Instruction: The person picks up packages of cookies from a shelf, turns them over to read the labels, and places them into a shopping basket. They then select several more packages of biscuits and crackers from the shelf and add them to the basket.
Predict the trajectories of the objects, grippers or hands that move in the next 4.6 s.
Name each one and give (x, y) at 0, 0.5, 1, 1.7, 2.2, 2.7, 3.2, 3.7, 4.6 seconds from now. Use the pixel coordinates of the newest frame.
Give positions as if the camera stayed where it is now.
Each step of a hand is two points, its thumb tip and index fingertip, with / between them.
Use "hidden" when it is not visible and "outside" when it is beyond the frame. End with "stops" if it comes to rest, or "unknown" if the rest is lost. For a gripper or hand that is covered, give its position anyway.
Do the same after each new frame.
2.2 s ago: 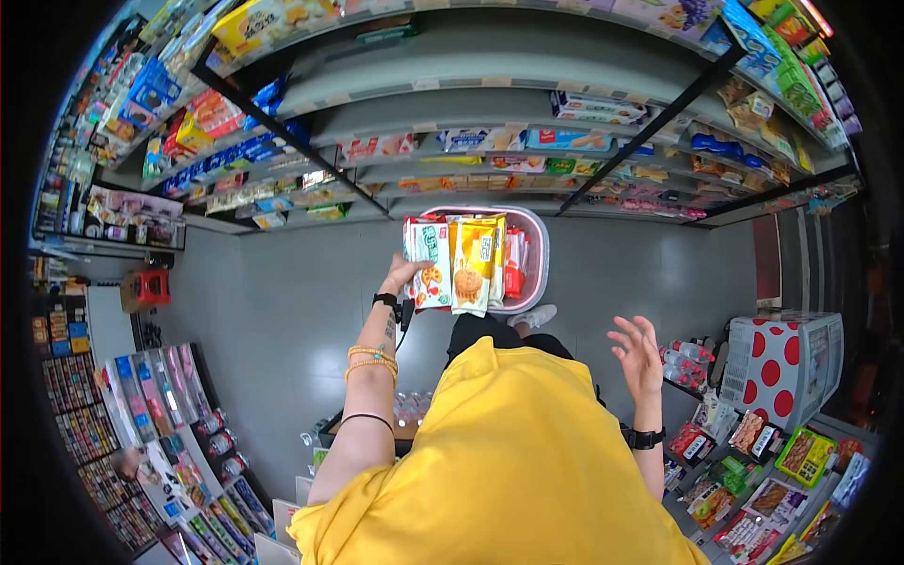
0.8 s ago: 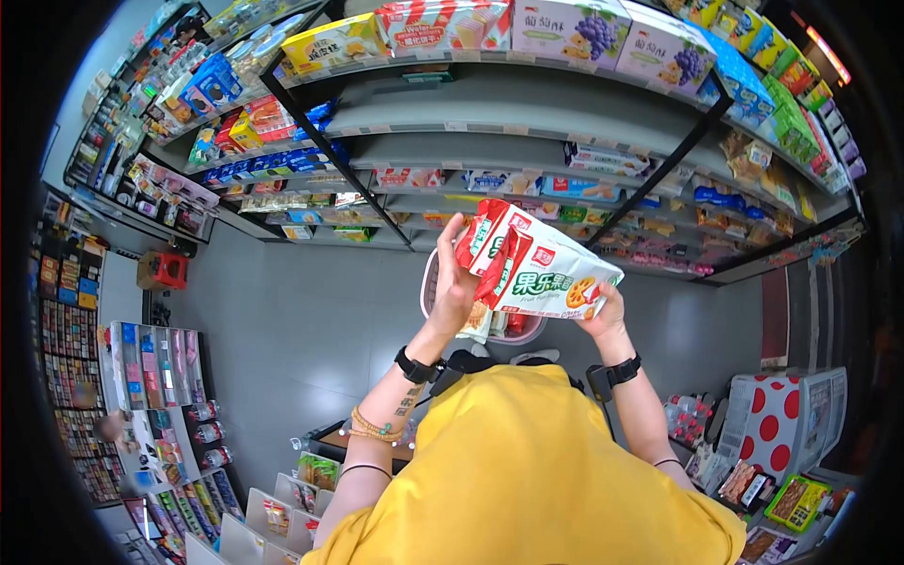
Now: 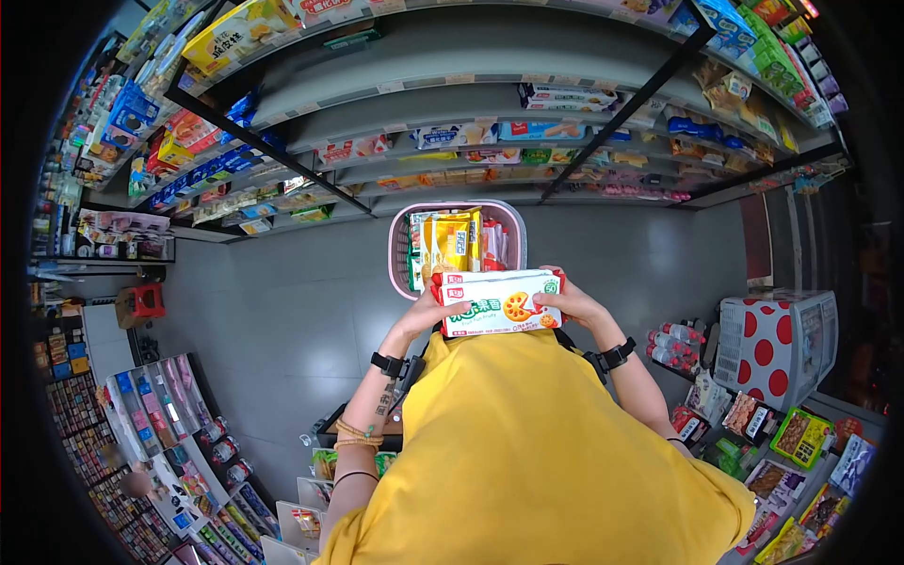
right hand: (534, 297)/(535, 273) (542, 292)/(545, 278) (539, 300)/(539, 277) (545, 303)/(544, 284) (550, 301)/(549, 278) (549, 298)/(548, 276) (550, 299)/(548, 276) (548, 302)/(548, 278) (551, 302)/(550, 284)

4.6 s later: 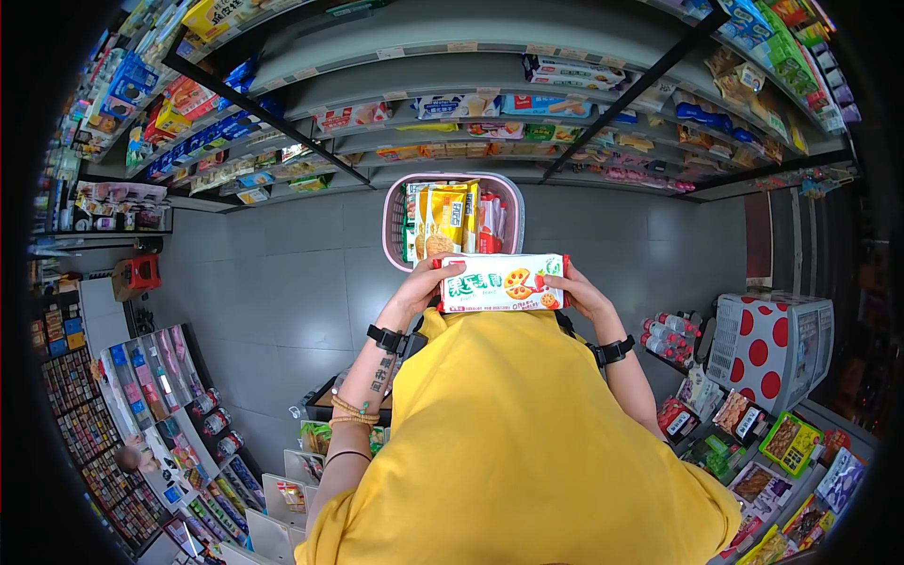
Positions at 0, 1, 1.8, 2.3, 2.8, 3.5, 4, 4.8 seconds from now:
white and red fruit cookie packs: (501, 284) (499, 284) (486, 273) (475, 274) (469, 146) (468, 74) stops
left hand: (462, 267)/(465, 260) (460, 267)/(463, 261) (442, 284)/(442, 256) (431, 282)/(430, 258) (433, 150)/(437, 152) (441, 62)/(445, 66) (430, 57)/(430, 64) (434, 55)/(438, 60)
right hand: (545, 277)/(546, 259) (543, 277)/(543, 260) (524, 284)/(534, 243) (512, 276)/(524, 245) (597, 251)/(592, 240) (621, 302)/(616, 300) (612, 322)/(608, 322) (608, 326)/(606, 326)

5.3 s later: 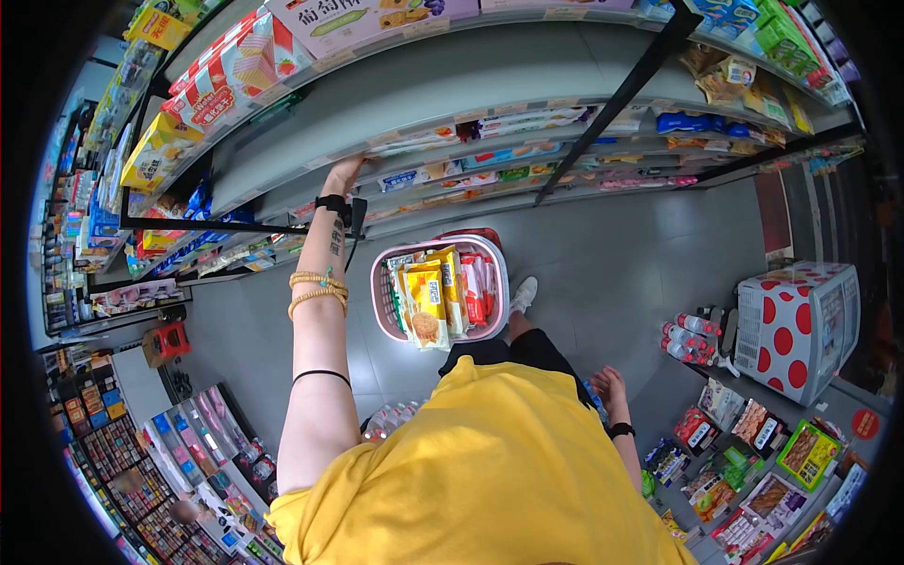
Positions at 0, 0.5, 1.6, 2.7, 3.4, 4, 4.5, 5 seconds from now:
left hand: (370, 141)/(376, 140) (362, 156)/(337, 160) (410, 397)/(409, 395) (353, 434)/(352, 433) (317, 407)/(318, 404) (294, 356)/(295, 354) (288, 306)/(289, 306) (286, 317)/(287, 315)
right hand: (606, 369)/(606, 366) (603, 351)/(604, 346) (549, 329)/(551, 322) (414, 344)/(421, 325) (415, 341)/(428, 327) (441, 331)/(458, 323) (414, 335)/(433, 328) (415, 341)/(431, 329)

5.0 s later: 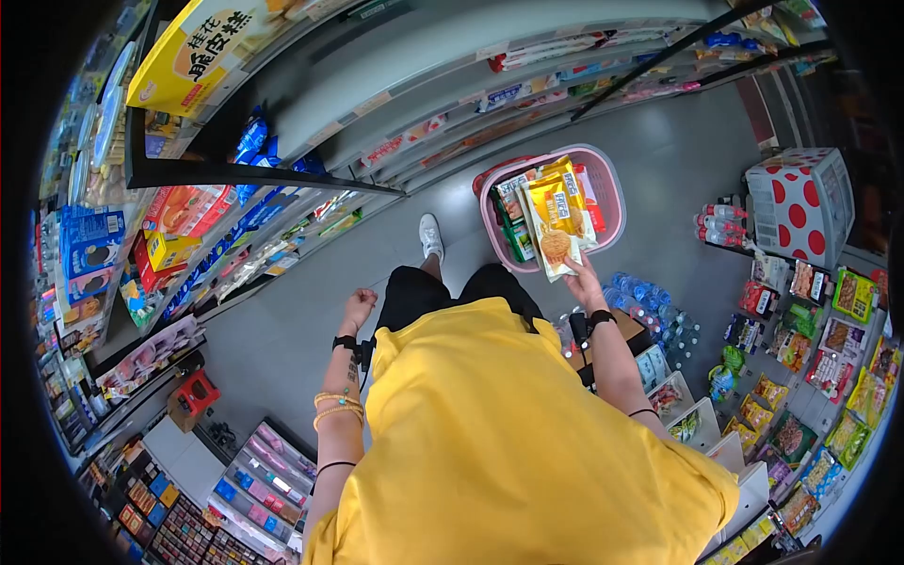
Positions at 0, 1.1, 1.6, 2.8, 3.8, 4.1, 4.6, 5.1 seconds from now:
left hand: (373, 295)/(372, 293) (367, 317)/(368, 315) (364, 322)/(363, 320) (359, 318)/(360, 317) (362, 323)/(362, 321) (362, 323)/(362, 321) (361, 321)/(362, 320) (358, 316)/(357, 315)
right hand: (567, 258)/(570, 245) (550, 256)/(554, 247) (548, 256)/(566, 252) (548, 265)/(565, 253) (550, 257)/(566, 252) (558, 255)/(569, 245) (559, 251)/(564, 243) (558, 247)/(559, 239)

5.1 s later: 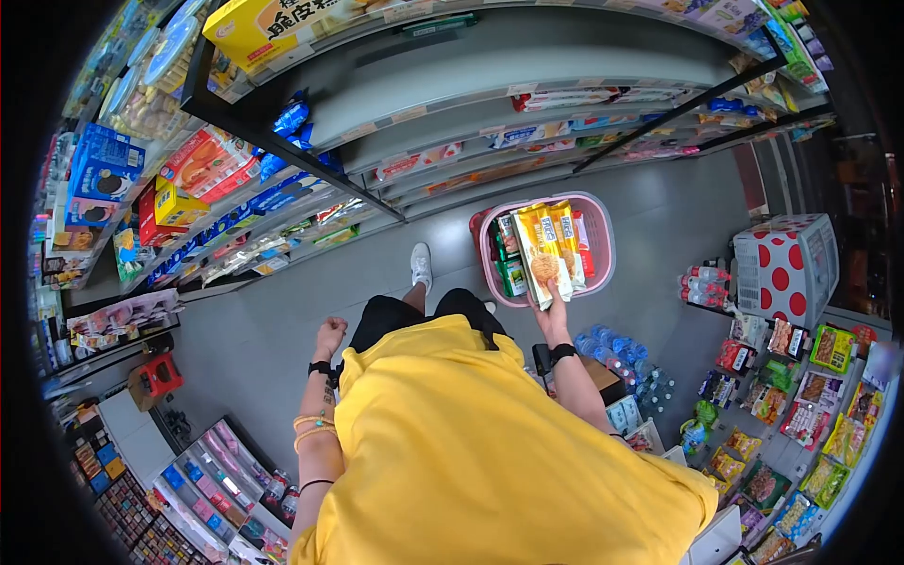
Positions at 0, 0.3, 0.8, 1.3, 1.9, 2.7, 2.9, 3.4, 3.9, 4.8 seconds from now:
bunch of yellow and white biscuit packs: (541, 256) (545, 254) (532, 272) (509, 294) (417, 168) (417, 140) (413, 137) (411, 130) hidden hidden
left hand: (344, 324)/(343, 323) (348, 312)/(345, 310) (423, 267)/(422, 260) (472, 307)/(457, 256) (372, 187)/(384, 182) (362, 138)/(373, 136) (351, 137)/(365, 134) (348, 126)/(359, 123) (351, 121)/(358, 116) (409, 173)/(392, 164)
right hand: (550, 282)/(551, 276) (556, 282)/(554, 277) (571, 302)/(563, 272) (547, 299)/(543, 258) (550, 225)/(540, 208) (552, 263)/(543, 259) (553, 268)/(543, 265) (557, 275)/(548, 272) (558, 284)/(550, 283) (564, 285)/(567, 284)

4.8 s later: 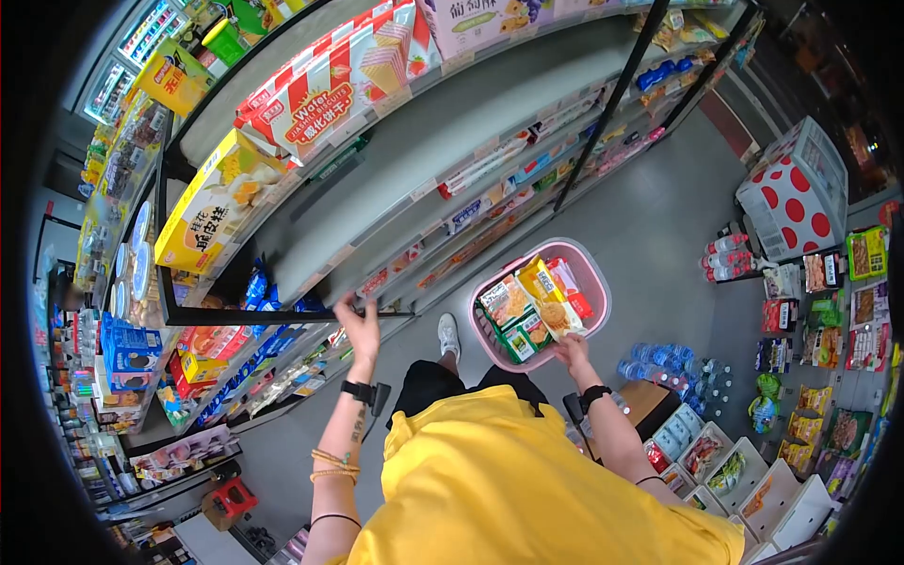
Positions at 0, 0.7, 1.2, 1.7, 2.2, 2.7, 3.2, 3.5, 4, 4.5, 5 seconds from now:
single yellow and white biscuit pack: (549, 298) (548, 305) (549, 305) (456, 343) (357, 283) (357, 261) (372, 248) (376, 249) (368, 253) (366, 251) (374, 253)
left hand: (367, 299)/(352, 294) (404, 381)/(398, 379) (412, 378)/(406, 374) (418, 356)/(413, 336) (343, 305)/(344, 300) (331, 275)/(331, 272) (340, 264)/(315, 261) (337, 260)/(328, 257) (328, 263)/(325, 263) (324, 261)/(325, 265) (363, 279)/(326, 267)
right hand: (561, 336)/(567, 333) (562, 332)/(580, 324) (566, 320)/(578, 315) (514, 324)/(514, 302) (441, 278)/(443, 261) (531, 340)/(531, 336) (522, 316)/(509, 305) (675, 533)/(604, 499) unknown

